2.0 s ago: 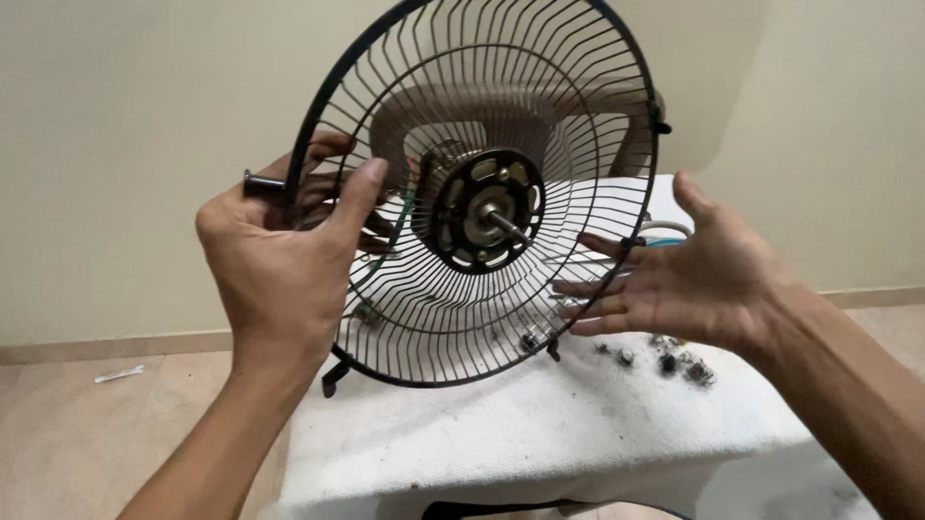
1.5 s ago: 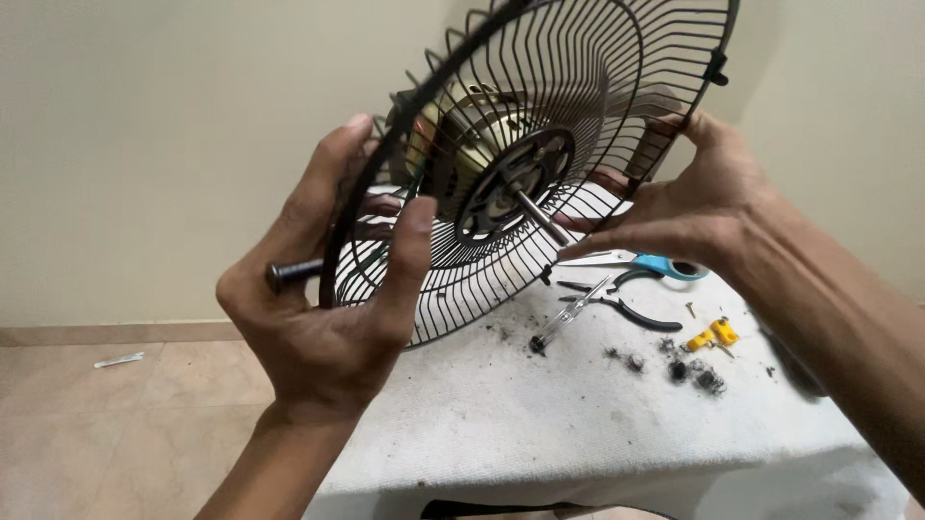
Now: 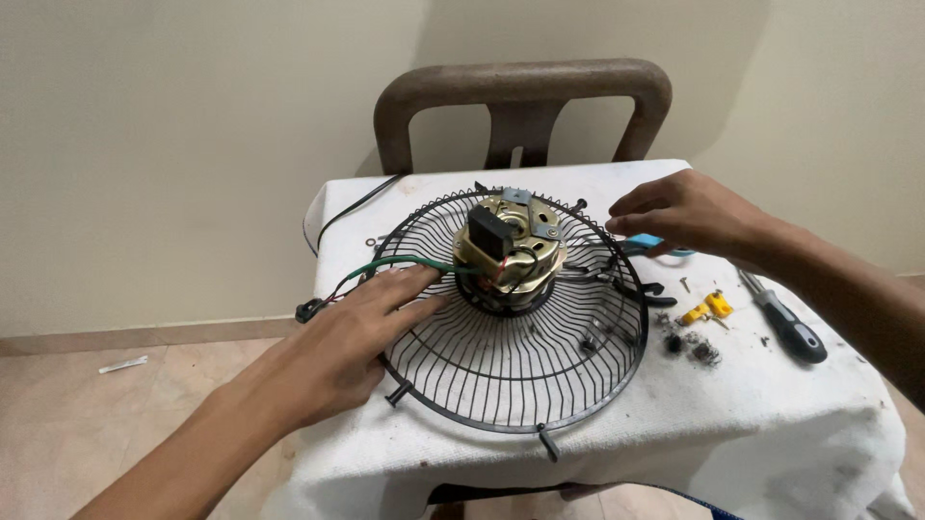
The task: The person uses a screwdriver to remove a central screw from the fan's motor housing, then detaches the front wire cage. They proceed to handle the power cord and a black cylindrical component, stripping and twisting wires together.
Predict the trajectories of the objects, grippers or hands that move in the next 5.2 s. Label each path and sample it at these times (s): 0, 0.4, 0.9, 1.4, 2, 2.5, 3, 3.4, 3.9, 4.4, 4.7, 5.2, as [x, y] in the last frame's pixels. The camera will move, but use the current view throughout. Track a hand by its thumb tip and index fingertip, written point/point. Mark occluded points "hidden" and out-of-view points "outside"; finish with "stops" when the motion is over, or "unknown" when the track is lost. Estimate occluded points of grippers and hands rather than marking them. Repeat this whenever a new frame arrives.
black wire fan cage with motor: [503, 296] [509, 291] [516, 312] stops
black cylindrical motor cover: hidden hidden hidden hidden [225, 423] [225, 423] [225, 423] [263, 366] [88, 302] outside outside hidden
black power cord: [340, 217] [340, 217] [296, 321] [316, 344] [306, 321] [254, 225] [265, 233] [143, 185] [263, 317] [256, 164] [318, 168] [391, 158]
small rotary switch with wires: [335, 298] [335, 298] [335, 298] [369, 316] [340, 324] [313, 333] stops
left hand: [368, 348]/[438, 296] [286, 300]/[291, 246] [299, 325]/[304, 311] [315, 247]/[347, 270] [292, 361]/[334, 356] [223, 279]/[251, 278] [110, 312]/[148, 300] [263, 403]/[224, 360] [113, 253]/[115, 237] [39, 223]/[54, 200] [57, 191]/[63, 157] [56, 131]/[53, 59]
right hand: [611, 220]/[615, 213] [624, 262]/[631, 240] [560, 306]/[556, 265] [334, 386]/[337, 362] [359, 253]/[327, 281] [256, 338]/[270, 299] [229, 223]/[202, 236] [178, 171]/[92, 164] [267, 271]/[229, 292] [356, 195]/[318, 192] [379, 180]/[356, 192] [306, 238]/[290, 260]

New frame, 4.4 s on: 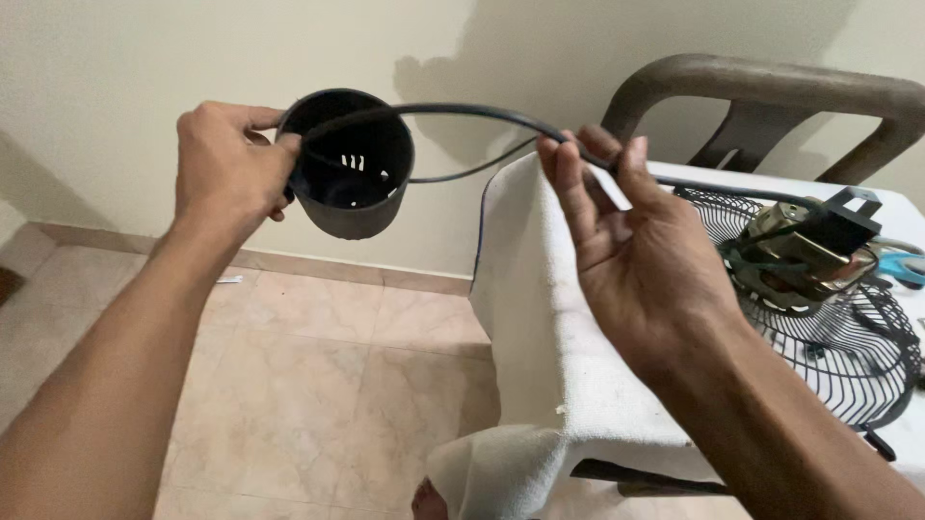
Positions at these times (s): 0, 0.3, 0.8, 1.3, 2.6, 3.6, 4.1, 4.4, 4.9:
black cylindrical motor cover: [348, 162] [464, 145] [827, 121] [770, 102] [611, 254] [428, 339] [447, 327] [427, 339] [482, 375]
black power cord: [506, 116] [567, 125] [691, 113] hidden [353, 161] [452, 252] [451, 234] [456, 281] [499, 292]
small rotary switch with wires: [567, 262] [567, 262] [567, 262] [567, 262] [567, 262] [567, 262] [529, 245] [531, 287] [561, 267]
left hand: [292, 137]/[300, 121] [363, 105]/[372, 78] [514, 38]/outside [630, 56]/outside [305, 110]/[327, 179] [278, 309]/[337, 313] [322, 310]/[379, 314] [318, 316]/[365, 324] [378, 364]/[409, 360]
right hand: [638, 148]/[571, 146] [674, 136]/[608, 151] [637, 167]/[591, 189] outside/[706, 45] [705, 186]/[656, 205] [589, 227]/[573, 199] [512, 238]/[516, 230] [517, 294]/[515, 283] [567, 252]/[561, 228]

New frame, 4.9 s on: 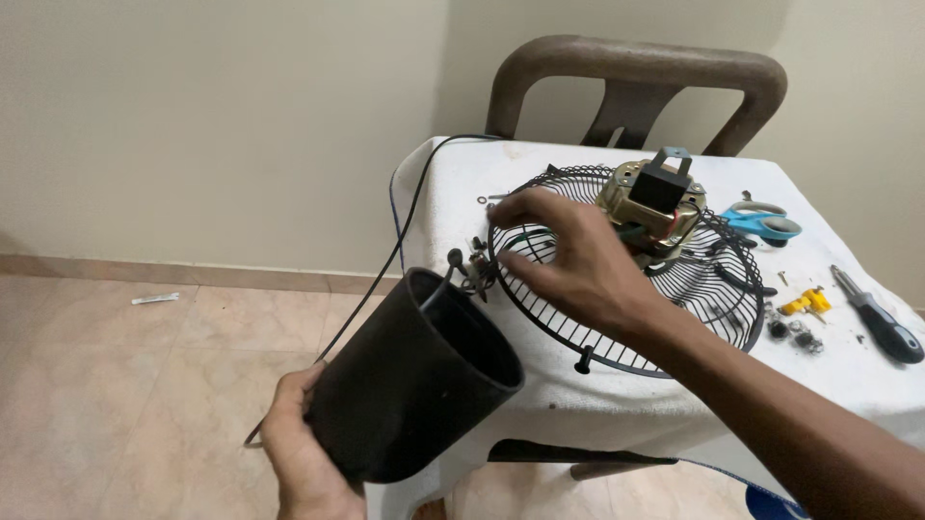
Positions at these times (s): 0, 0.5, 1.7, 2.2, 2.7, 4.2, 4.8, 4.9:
black cylindrical motor cover: [410, 378] [435, 356] [476, 366] [477, 359] [477, 363] [659, 442] stops
black power cord: [438, 289] [427, 283] [425, 294] [433, 290] [428, 289] [438, 264] [693, 360] [700, 362]
small rotary switch with wires: [481, 270] [481, 270] [485, 275] [491, 266] [480, 257] [747, 231] [873, 250] [875, 269]
left hand: [308, 370]/[344, 363] [299, 372]/[361, 466] [468, 280]/[460, 294] [463, 268]/[467, 291] [453, 283]/[463, 275] [712, 237]/[719, 214] [752, 257]/[737, 267] [760, 250]/[754, 268]
right hand: [496, 248]/[493, 222] [493, 376]/[492, 350] [524, 382]/[515, 353] [524, 379]/[514, 338] [525, 378]/[514, 332] [720, 236]/[703, 209] outside/[852, 230] [917, 277]/[849, 244]

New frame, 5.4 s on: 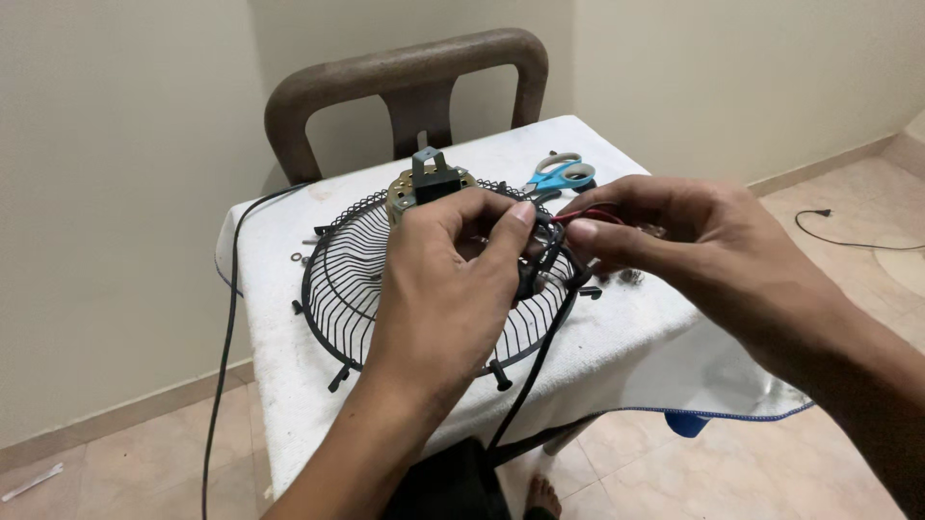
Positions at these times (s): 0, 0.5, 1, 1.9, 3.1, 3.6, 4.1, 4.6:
black power cord: [542, 354] [538, 343] [531, 349] [507, 344] [527, 359] stops
small rotary switch with wires: [636, 228] [641, 234] [649, 230] [619, 223] [582, 228] [584, 209] [571, 217] [540, 198]
piece of black electrical tape: hidden hidden hidden hidden hidden [597, 239] [613, 224] [605, 217]
left hand: [527, 206]/[535, 229] [521, 177]/[537, 222] [549, 222]/[557, 201] [525, 204]/[548, 208] [532, 224]/[554, 207] [546, 238]/[565, 220] [540, 233]/[560, 217] [580, 211]/[587, 229]
right hand: [597, 228]/[581, 222] [587, 177]/[579, 233] [614, 173]/[594, 211] [667, 164]/[585, 205] [594, 247]/[569, 271] [619, 244]/[593, 261] [634, 231]/[609, 245] [639, 211]/[604, 231]

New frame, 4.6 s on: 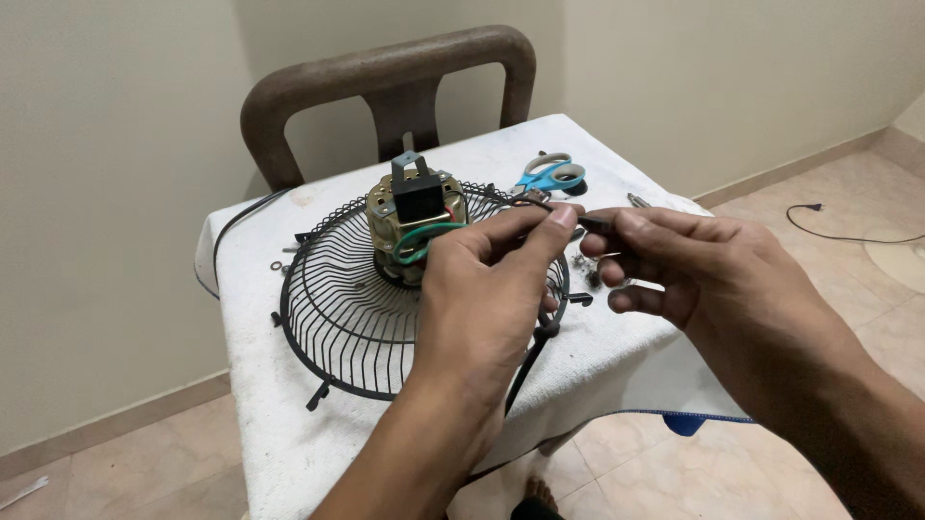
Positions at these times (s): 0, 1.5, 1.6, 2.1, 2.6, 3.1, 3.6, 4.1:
black power cord: [523, 373] [537, 346] [538, 346] [234, 224] [230, 226] [499, 348] [527, 343] [530, 355]
small rotary switch with wires: [529, 202] [517, 194] [517, 195] [519, 205] [492, 191] [455, 148] [519, 174] [493, 171]
piece of black electrical tape: [596, 224] [582, 261] [583, 259] [610, 238] [606, 227] [567, 346] [644, 227] hidden
left hand: [569, 218]/[578, 235] [576, 226]/[582, 227] [570, 224]/[576, 222] [575, 228]/[581, 224] [555, 208]/[559, 201] [512, 161]/[516, 163] [550, 183]/[579, 186] [462, 115]/[553, 161]
right hand: [632, 216]/[596, 235] [590, 271]/[597, 287] [594, 268]/[600, 286] [652, 207]/[648, 238] [639, 230]/[645, 250] [613, 321]/[620, 363] [722, 156]/[707, 196] [531, 256]/[549, 237]

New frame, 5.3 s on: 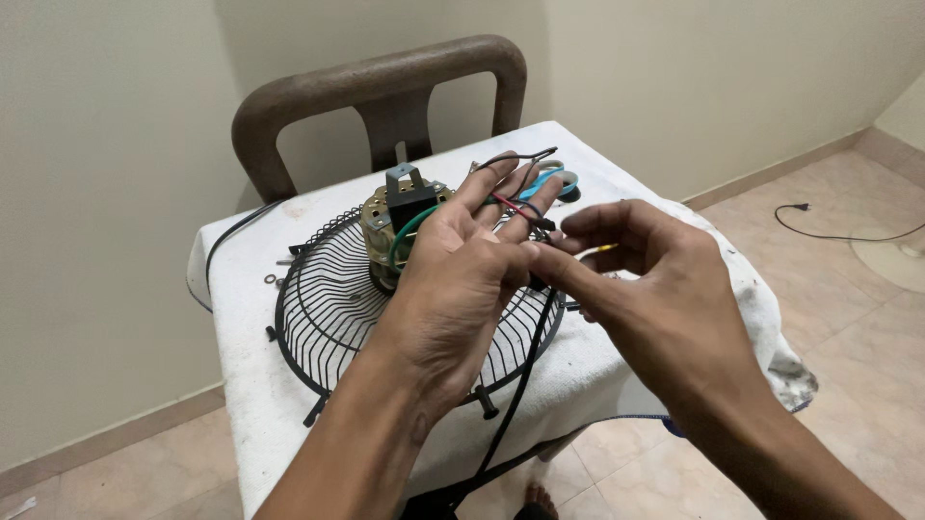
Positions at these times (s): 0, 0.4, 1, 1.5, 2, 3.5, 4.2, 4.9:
black power cord: [532, 354] [526, 364] [528, 373] [541, 371] [542, 370] [539, 378] [530, 384] [530, 390]
small rotary switch with wires: [499, 191] [504, 198] [486, 184] [476, 187] [485, 185] [476, 274] [496, 286] [493, 304]
left hand: [524, 270]/[501, 167] [544, 221]/[518, 165] [502, 224]/[521, 178] [535, 257]/[504, 219] [530, 246]/[529, 249] [548, 252]/[545, 250] [556, 256]/[570, 268] [549, 276]/[549, 276]
right hand: [537, 258]/[556, 237] [513, 286]/[548, 241] [544, 283]/[531, 264] [575, 255]/[551, 262] [573, 257]/[552, 260] [591, 239]/[570, 232] [597, 238]/[567, 237] [582, 276]/[577, 254]

